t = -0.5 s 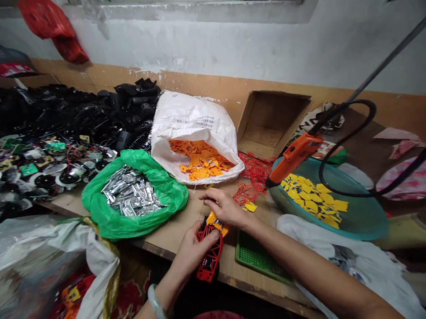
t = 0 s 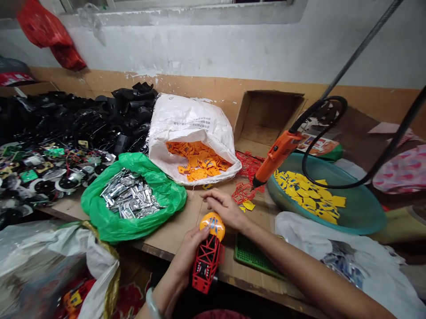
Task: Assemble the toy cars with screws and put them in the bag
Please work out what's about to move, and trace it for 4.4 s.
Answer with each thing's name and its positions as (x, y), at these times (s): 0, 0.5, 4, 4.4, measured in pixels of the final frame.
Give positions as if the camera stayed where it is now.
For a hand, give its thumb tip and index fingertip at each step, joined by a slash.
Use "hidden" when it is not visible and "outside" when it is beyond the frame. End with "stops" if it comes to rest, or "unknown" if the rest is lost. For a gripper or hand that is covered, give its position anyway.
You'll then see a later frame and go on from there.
red toy car: (208, 255) (204, 262) (200, 248) (201, 246)
orange car hood piece: (213, 225) (214, 226) (200, 223) (200, 222)
left hand: (210, 226)/(213, 234) (203, 229)/(226, 252) (203, 227)/(201, 228) unknown
right hand: (209, 202)/(200, 200) (216, 229)/(211, 230) (238, 266)/(227, 259) (323, 208)/(315, 206)

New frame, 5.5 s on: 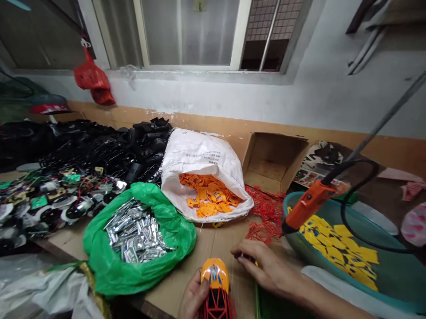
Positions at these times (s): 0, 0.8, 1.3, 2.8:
red toy car: (217, 302) (212, 297) (209, 293) outside
orange car hood piece: (215, 274) (210, 271) (208, 270) (244, 310)
right hand: (241, 259)/(233, 257) (164, 231)/(154, 230) (198, 203)/(191, 202) (292, 226)/(299, 207)

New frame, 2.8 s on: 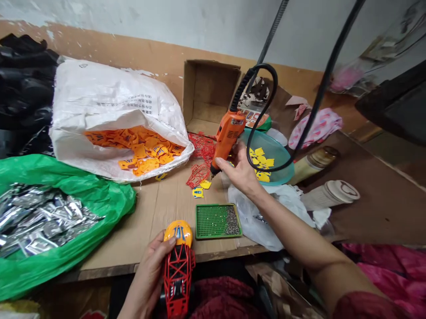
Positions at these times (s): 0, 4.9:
red toy car: (178, 273) (162, 236)
orange car hood piece: (178, 233) (163, 227)
left hand: (181, 236)/(180, 233) (156, 227)/(160, 219)

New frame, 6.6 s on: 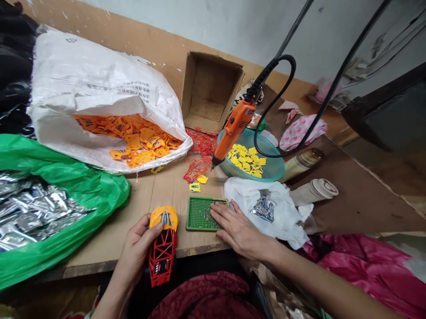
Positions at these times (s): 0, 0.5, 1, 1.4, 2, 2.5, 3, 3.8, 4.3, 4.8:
red toy car: (162, 250) (162, 250) (164, 248) (155, 236) (148, 230) stops
orange car hood piece: (164, 218) (164, 218) (165, 218) (152, 209) (147, 202) stops
green screw tray: (206, 214) (206, 214) (206, 214) (209, 217) (209, 215) (206, 216) (209, 225) (208, 222) stops
left hand: (166, 222)/(163, 219) (166, 222)/(163, 218) (165, 218)/(164, 214) (155, 208)/(151, 206) (149, 201)/(143, 202) (184, 239)/(175, 205) (204, 242)/(194, 207) (201, 236)/(194, 204) (203, 235)/(194, 205) (200, 233)/(194, 205)
right hand: (219, 234)/(209, 215) (220, 236)/(208, 216) (221, 232)/(210, 217) (234, 227)/(228, 219) (229, 216)/(229, 222) (229, 212)/(228, 219) (233, 211)/(232, 214) (220, 221)/(213, 213) (211, 241)/(202, 220) (213, 230)/(207, 212)

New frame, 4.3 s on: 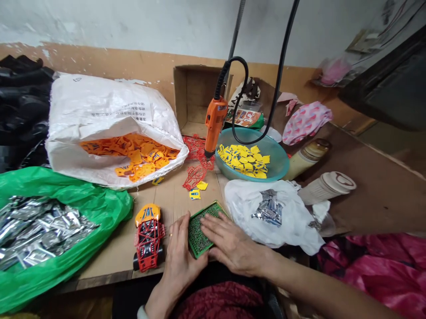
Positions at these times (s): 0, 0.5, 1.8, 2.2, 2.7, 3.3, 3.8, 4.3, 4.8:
right hand: (211, 249)/(201, 228) (213, 237)/(207, 218) (210, 244)/(204, 223) (205, 249)/(199, 228) (213, 261)/(204, 239) (219, 257)/(206, 241) (213, 232)/(204, 219) (212, 259)/(201, 239) (224, 220)/(216, 211)

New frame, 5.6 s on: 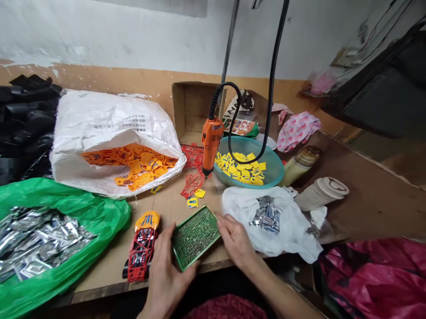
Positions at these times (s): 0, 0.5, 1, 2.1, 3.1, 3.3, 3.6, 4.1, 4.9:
green screw tray: (196, 237) (193, 243) (202, 228) (200, 227) (198, 228) (199, 225) (200, 225) (198, 228) (199, 229)
left hand: (199, 248)/(185, 220) (193, 257)/(181, 227) (200, 245)/(184, 218) (197, 240)/(181, 218) (198, 240)/(181, 218) (193, 240)/(180, 218) (189, 242)/(180, 219) (195, 241)/(180, 219) (199, 241)/(182, 218)
right hand: (225, 214)/(215, 216) (222, 219)/(210, 219) (221, 212)/(213, 203) (205, 245)/(198, 231) (206, 228)/(199, 213) (196, 243)/(185, 230) (190, 254)/(184, 235) (206, 250)/(195, 243) (207, 245)/(200, 246)

